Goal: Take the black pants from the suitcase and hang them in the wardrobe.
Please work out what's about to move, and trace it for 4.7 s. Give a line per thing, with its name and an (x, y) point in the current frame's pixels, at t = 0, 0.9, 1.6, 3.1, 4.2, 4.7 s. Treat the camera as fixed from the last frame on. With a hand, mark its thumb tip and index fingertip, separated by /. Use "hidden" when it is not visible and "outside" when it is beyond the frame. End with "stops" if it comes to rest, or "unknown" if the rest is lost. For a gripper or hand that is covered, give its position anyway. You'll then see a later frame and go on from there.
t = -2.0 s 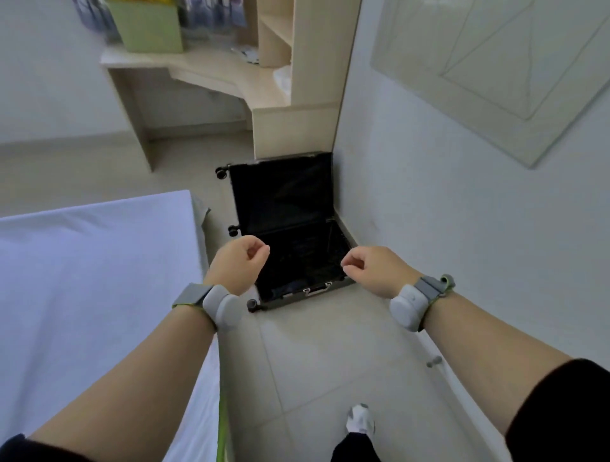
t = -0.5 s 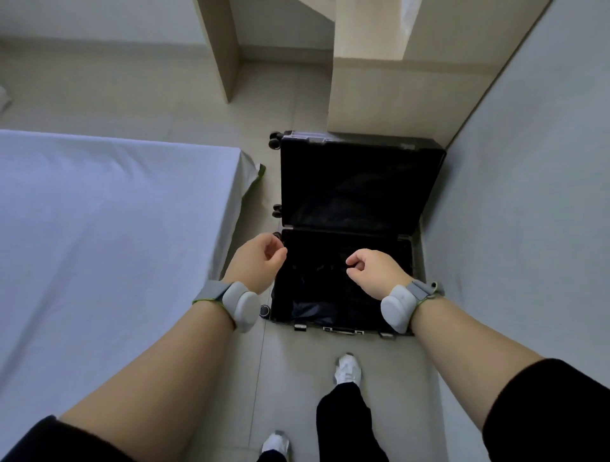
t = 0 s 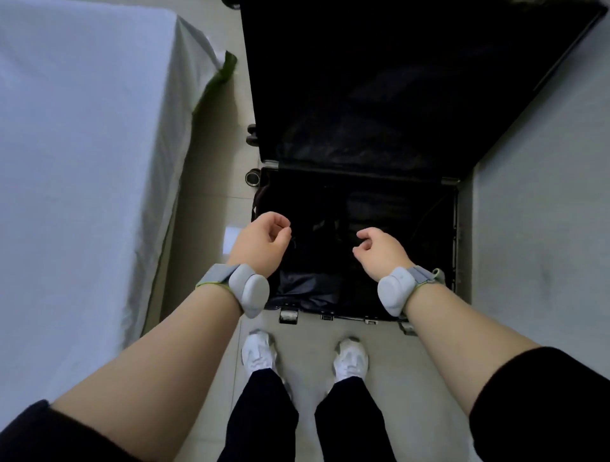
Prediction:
black pants: (315, 233) (307, 233) (188, 237) hidden hidden hidden
left hand: (288, 227)/(290, 226) (283, 243)/(282, 235) (172, 233)/(195, 199) unknown
right hand: (355, 245)/(357, 231) (311, 239)/(319, 239) (169, 235)/(197, 246) unknown

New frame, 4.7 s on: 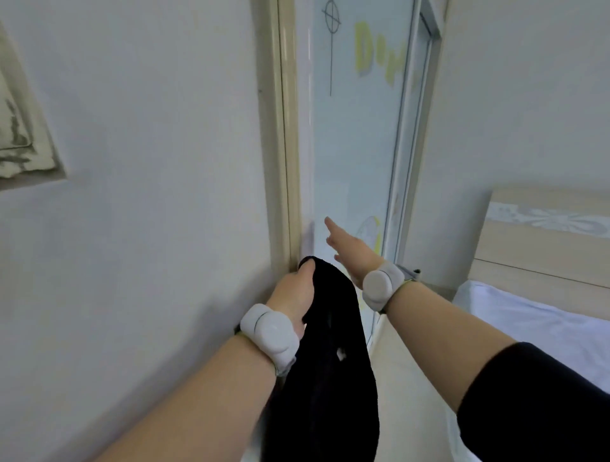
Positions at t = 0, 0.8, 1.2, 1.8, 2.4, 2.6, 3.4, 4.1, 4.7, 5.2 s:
black pants: (329, 371) (343, 330) (346, 309) (354, 262) (332, 254) (331, 240) (324, 217) (319, 229) (324, 237) (347, 248)
light blue sliding wardrobe door: (351, 162) (355, 165) (376, 173) (409, 149) (442, 142) stops
white wire hanger: hidden hidden hidden (245, 50) (245, 50) (245, 50) (238, 38) (283, 86) (311, 128) (359, 148)
left hand: (315, 257)/(324, 278) (324, 252)/(329, 270) (323, 235)/(322, 249) (310, 186)/(317, 199) (300, 164)/(311, 173) (293, 151)/(304, 157) (301, 134)/(290, 141) (291, 144)/(289, 149) (291, 160)/(290, 162) (321, 164)/(315, 175)
right hand: (324, 229)/(313, 227) (313, 189)/(327, 193) (336, 177)/(344, 182) (335, 184)/(355, 149) (331, 137)/(326, 118) (302, 96)/(293, 88) (238, 35)/(247, 43) (282, 102)/(287, 108) (304, 139)/(305, 137) (369, 130)/(370, 149)

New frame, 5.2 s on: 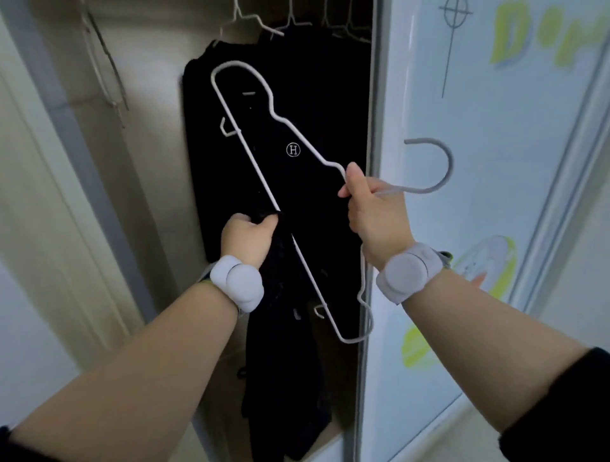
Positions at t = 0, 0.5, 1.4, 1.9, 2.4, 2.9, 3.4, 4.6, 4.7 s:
black pants: (281, 348) (332, 391) (340, 372) (350, 355) (374, 373) (392, 403) (373, 390) (302, 193) (291, 188)
white wire hanger: (319, 195) (445, 194) (428, 210) (398, 264) (407, 274) (387, 295) (354, 247) outside outside
left hand: (278, 209)/(268, 224) (311, 235)/(315, 240) (342, 216)/(350, 223) (310, 163)/(312, 171) (274, 216)/(276, 212) (312, 253)/(304, 270) (326, 222)/(307, 246) (238, 93)/(221, 71) (226, 86)/(210, 63)
right hand: (352, 163)/(345, 197) (528, 153)/(498, 219) (511, 193)/(493, 248) (446, 305)/(446, 324) (458, 265)/(473, 297) (389, 254)/(420, 283) (374, 216)/(391, 225) (307, 23)/(319, 37) (290, 7)/(305, 9)

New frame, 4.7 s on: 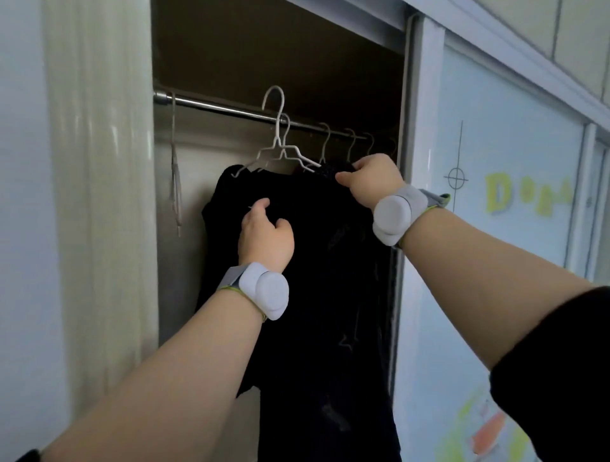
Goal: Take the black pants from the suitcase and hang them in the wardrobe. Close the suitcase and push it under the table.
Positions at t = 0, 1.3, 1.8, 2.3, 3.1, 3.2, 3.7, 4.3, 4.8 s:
black pants: (319, 305) (260, 288) (260, 288) (260, 288) hidden hidden hidden hidden hidden
light blue sliding wardrobe door: (486, 257) (491, 271) (495, 297) (448, 310) (365, 282) (356, 287) (311, 317) outside hidden
white wire hanger: (276, 157) (257, 167) (257, 167) (257, 167) hidden hidden hidden hidden hidden
left hand: (276, 216)/(265, 196) (327, 263)/(329, 245) (326, 301)/(324, 287) (294, 289)/(299, 268) (211, 322)/(220, 273) (202, 329)/(210, 276) (142, 372)/(152, 309) unknown
right hand: (335, 171)/(344, 170) (382, 251)/(403, 214) (390, 265)/(398, 265) (352, 279)/(336, 252) (274, 278)/(247, 256) (263, 280)/(237, 255) (209, 344)/(185, 286) unknown

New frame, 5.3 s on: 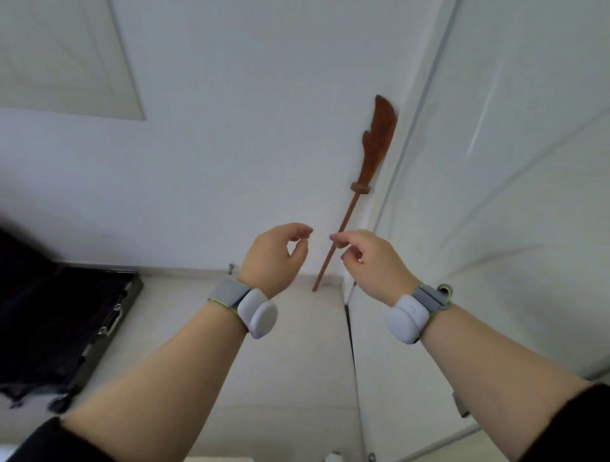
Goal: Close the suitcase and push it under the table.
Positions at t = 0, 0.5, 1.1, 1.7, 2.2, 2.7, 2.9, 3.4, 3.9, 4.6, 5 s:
left hand: (302, 240)/(312, 232) (232, 211)/(234, 215) (83, 207)/(90, 208) outside outside outside (6, 378)/(9, 383) (24, 389)/(25, 402) outside (1, 312)/outside outside
right hand: (349, 249)/(327, 235) (272, 207)/(263, 210) (136, 186)/(132, 191) (36, 192)/(26, 197) outside outside (9, 321)/(3, 328) (16, 337)/(11, 345) (12, 332)/(5, 340) outside outside

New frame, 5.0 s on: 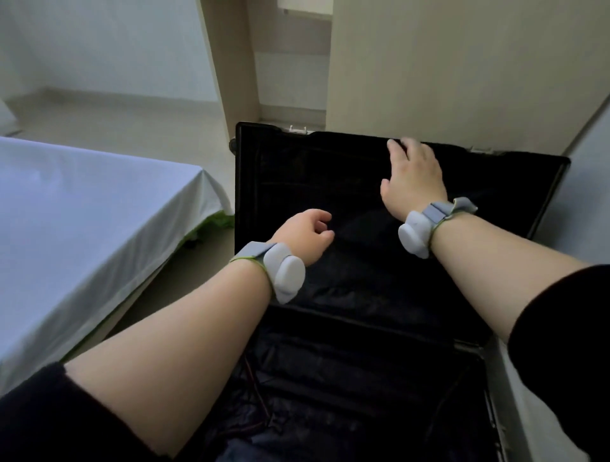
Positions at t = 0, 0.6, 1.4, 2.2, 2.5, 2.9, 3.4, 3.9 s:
gray hard-shell suitcase: (381, 295) (369, 288) (393, 280) (324, 434) (317, 449) (319, 419) (318, 418) (333, 410)
left hand: (333, 229)/(330, 212) (322, 232)/(317, 216) (358, 215)/(358, 177) (308, 435)/(352, 334) outside/(337, 446) outside outside outside
right hand: (386, 177)/(395, 139) (393, 171)/(397, 148) (411, 195)/(404, 173) outside outside outside outside outside

